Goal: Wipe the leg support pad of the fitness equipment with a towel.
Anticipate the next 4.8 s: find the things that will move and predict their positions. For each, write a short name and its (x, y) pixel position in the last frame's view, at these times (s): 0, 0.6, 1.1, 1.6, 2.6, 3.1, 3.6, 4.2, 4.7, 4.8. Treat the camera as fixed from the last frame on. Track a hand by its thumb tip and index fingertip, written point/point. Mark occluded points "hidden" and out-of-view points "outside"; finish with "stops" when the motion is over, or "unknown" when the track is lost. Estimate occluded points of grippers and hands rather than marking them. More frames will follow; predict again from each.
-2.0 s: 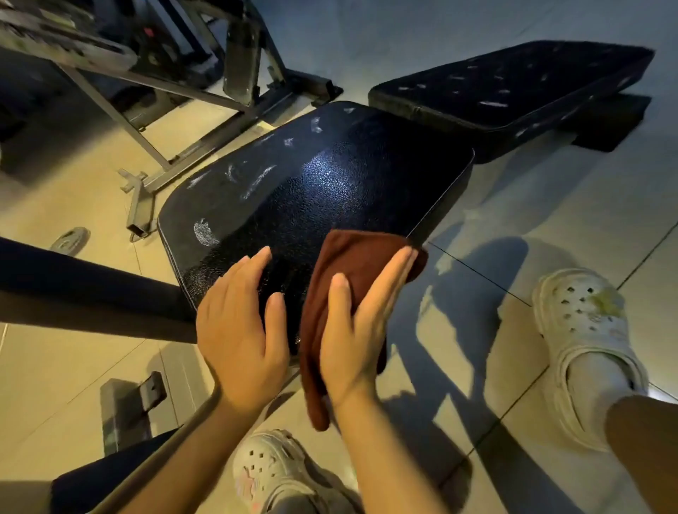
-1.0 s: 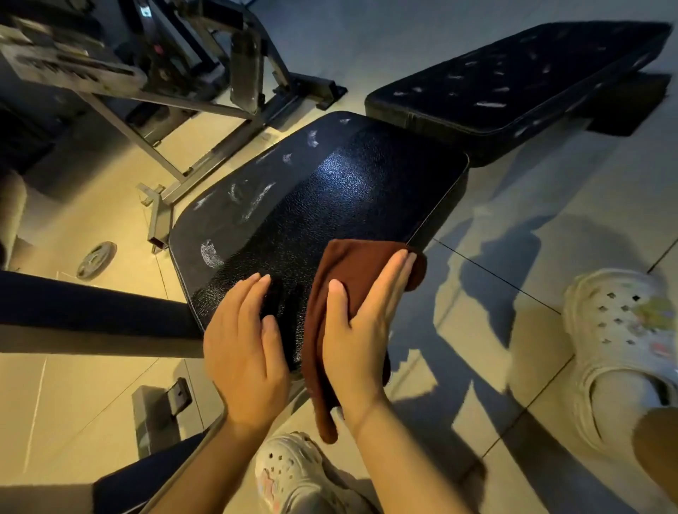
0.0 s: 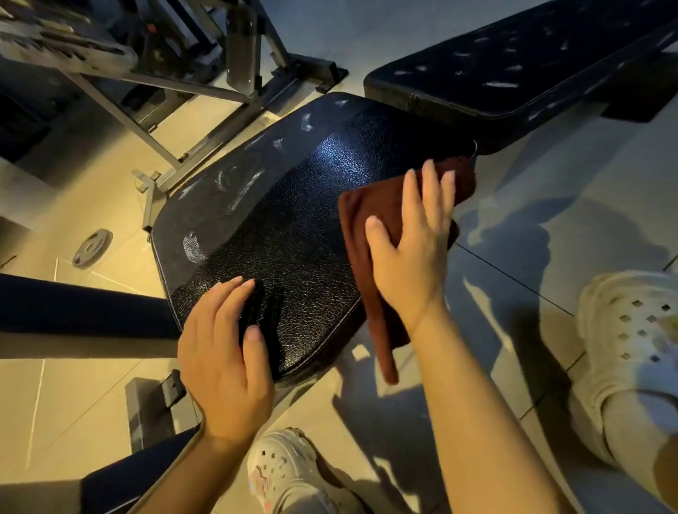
dark reddish-brown towel: (396, 244) (337, 304) (375, 253) (265, 325) (332, 309) (401, 246) (414, 233) (334, 279) (404, 178) (358, 221)
left hand: (246, 318)/(246, 281) (249, 319)/(255, 281) (159, 386)/(170, 358) (149, 393)/(163, 361) (209, 350)/(183, 306) (261, 322)/(250, 278) (249, 321)/(248, 281) (231, 308)/(235, 284) (238, 328)/(255, 311) (256, 353)/(268, 338)
right hand: (373, 212)/(411, 169) (293, 302)/(312, 255) (330, 243)/(361, 191) (167, 335)/(170, 279) (313, 295)/(323, 256) (392, 215)/(434, 177) (408, 185)/(462, 158) (275, 283)/(287, 226) (342, 171)/(359, 132) (278, 231)/(284, 188)

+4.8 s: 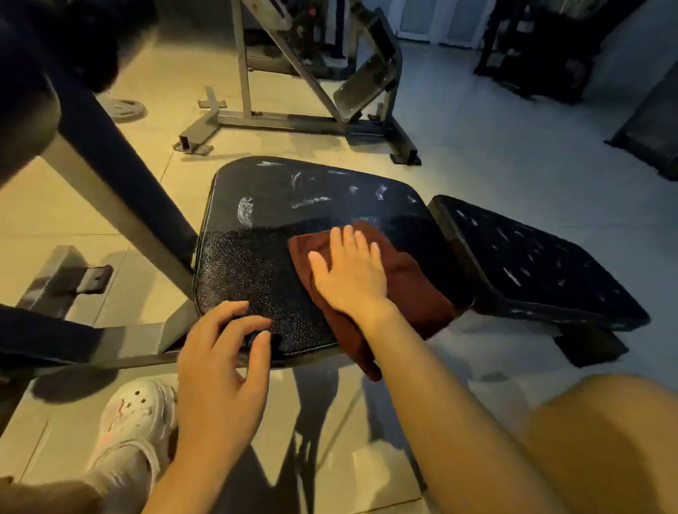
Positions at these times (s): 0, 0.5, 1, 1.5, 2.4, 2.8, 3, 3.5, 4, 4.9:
dark reddish-brown towel: (371, 288) (410, 279) (433, 306) (460, 302) (576, 271) (570, 282) (556, 278) (627, 300) (663, 316) (632, 302)
left hand: (262, 330)/(268, 323) (322, 339)/(325, 329) (422, 319)/(432, 294) (464, 332)/(436, 325) (519, 276)/(523, 258) (489, 253)/(494, 252) (487, 259)/(498, 258) (536, 270)/(535, 263) (610, 296)/(606, 276) (573, 282)/(582, 281)
right hand: (317, 252)/(340, 226) (372, 243)/(391, 222) (425, 285)/(429, 250) (436, 340)/(439, 338) (622, 222)/(632, 218) (614, 233)/(599, 235) (620, 263)/(604, 263) outside outside outside

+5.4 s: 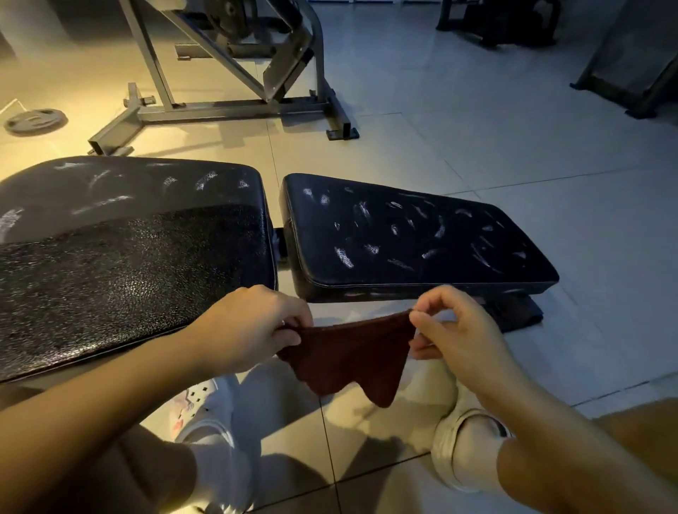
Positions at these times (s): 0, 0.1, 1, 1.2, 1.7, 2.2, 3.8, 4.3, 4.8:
dark reddish-brown towel: (352, 357) (351, 367) (332, 279) (332, 263) (406, 270) (329, 266) (339, 285) (342, 286) (348, 289)
left hand: (302, 329)/(314, 324) (295, 342)/(312, 336) (287, 215)/(293, 218) (290, 217)/(290, 214) (300, 225)/(301, 209) (294, 216)/(305, 199) (311, 248)/(329, 245) (312, 251)/(334, 242) (313, 258)/(328, 245)
right hand: (412, 314)/(411, 314) (409, 324)/(407, 325) (363, 228)/(371, 208) (316, 242)/(327, 222) (407, 242)/(429, 236) (298, 241)/(307, 216) (341, 273)/(379, 269) (339, 268)/(381, 285) (358, 276)/(386, 281)

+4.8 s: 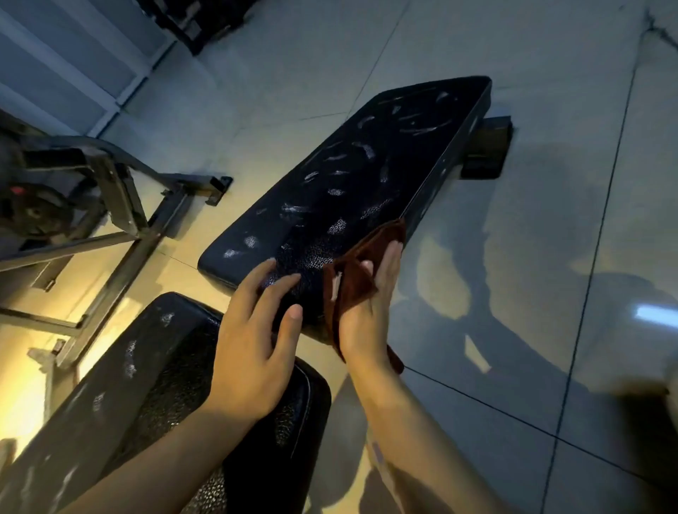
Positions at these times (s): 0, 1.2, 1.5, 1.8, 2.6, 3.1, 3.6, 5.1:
dark reddish-brown towel: (362, 284) (357, 335) (387, 253) (367, 301) (386, 281) (409, 254) (418, 242) (392, 302)
left hand: (297, 300)/(297, 271) (302, 307)/(292, 277) (301, 305)/(292, 281) (297, 306)/(290, 280) (294, 306)/(289, 286) (293, 306)/(288, 286) (386, 226)/(367, 205) (326, 280)/(327, 295)
right hand: (356, 261)/(382, 236) (337, 316)/(371, 273) (370, 203)/(406, 193) (342, 269)/(387, 241) (366, 264)/(396, 241) (383, 231)/(404, 216) (400, 230)/(397, 209) (359, 262)/(391, 232)

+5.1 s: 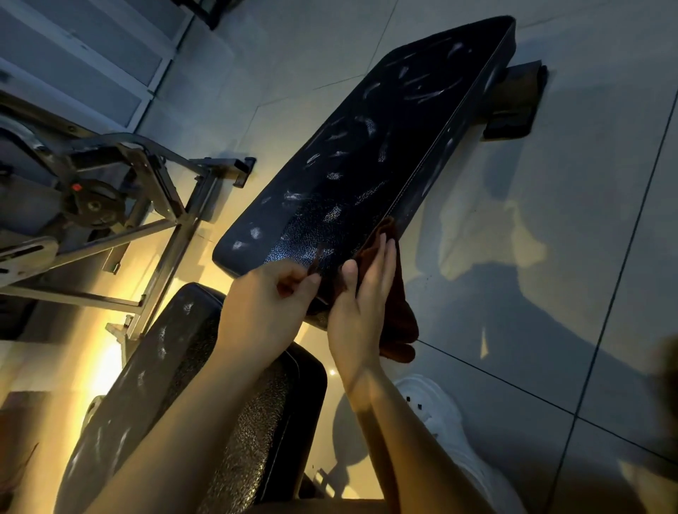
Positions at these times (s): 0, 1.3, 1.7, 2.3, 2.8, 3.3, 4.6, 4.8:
dark reddish-brown towel: (379, 291) (415, 224) (372, 302) (374, 338) (405, 270) (430, 217) (440, 178) (471, 168)
left hand: (313, 273)/(314, 288) (296, 300)/(269, 252) (295, 301)/(267, 260) (294, 297)/(277, 269) (295, 298)/(279, 270) (293, 298)/(278, 274) (357, 265)/(338, 224) (370, 256)/(348, 219)
right hand: (345, 254)/(376, 221) (397, 197)/(421, 183) (349, 266)/(373, 232) (341, 328)/(354, 292) (365, 261)/(386, 235) (411, 180)/(426, 173) (429, 151)/(450, 150) (449, 119)/(462, 121)

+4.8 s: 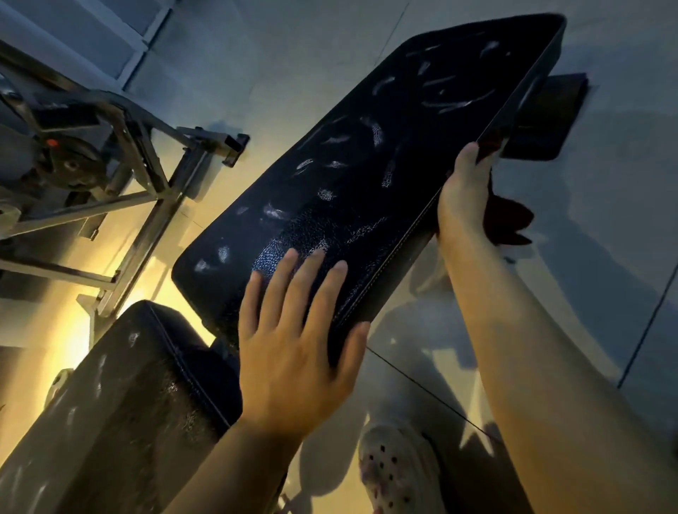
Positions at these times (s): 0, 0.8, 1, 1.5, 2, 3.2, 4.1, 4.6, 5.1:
dark reddish-brown towel: (492, 203) (485, 211) (444, 286) (500, 185) (465, 191) (424, 264) (462, 208) (395, 306) (440, 363)
left hand: (358, 317)/(335, 264) (351, 313)/(338, 261) (353, 316)/(343, 270) (354, 315)/(348, 271) (353, 314)/(345, 272) (354, 311)/(342, 272) (355, 314)/(341, 276) (342, 316)/(343, 280) (343, 319)/(348, 283)
right hand: (475, 143)/(488, 143) (461, 174)/(470, 169) (407, 255)/(415, 227) (470, 170)/(473, 163) (470, 153)/(485, 147) (417, 237)/(429, 218) (453, 179)/(464, 175) (404, 271)/(390, 251) (499, 319)/(429, 299)

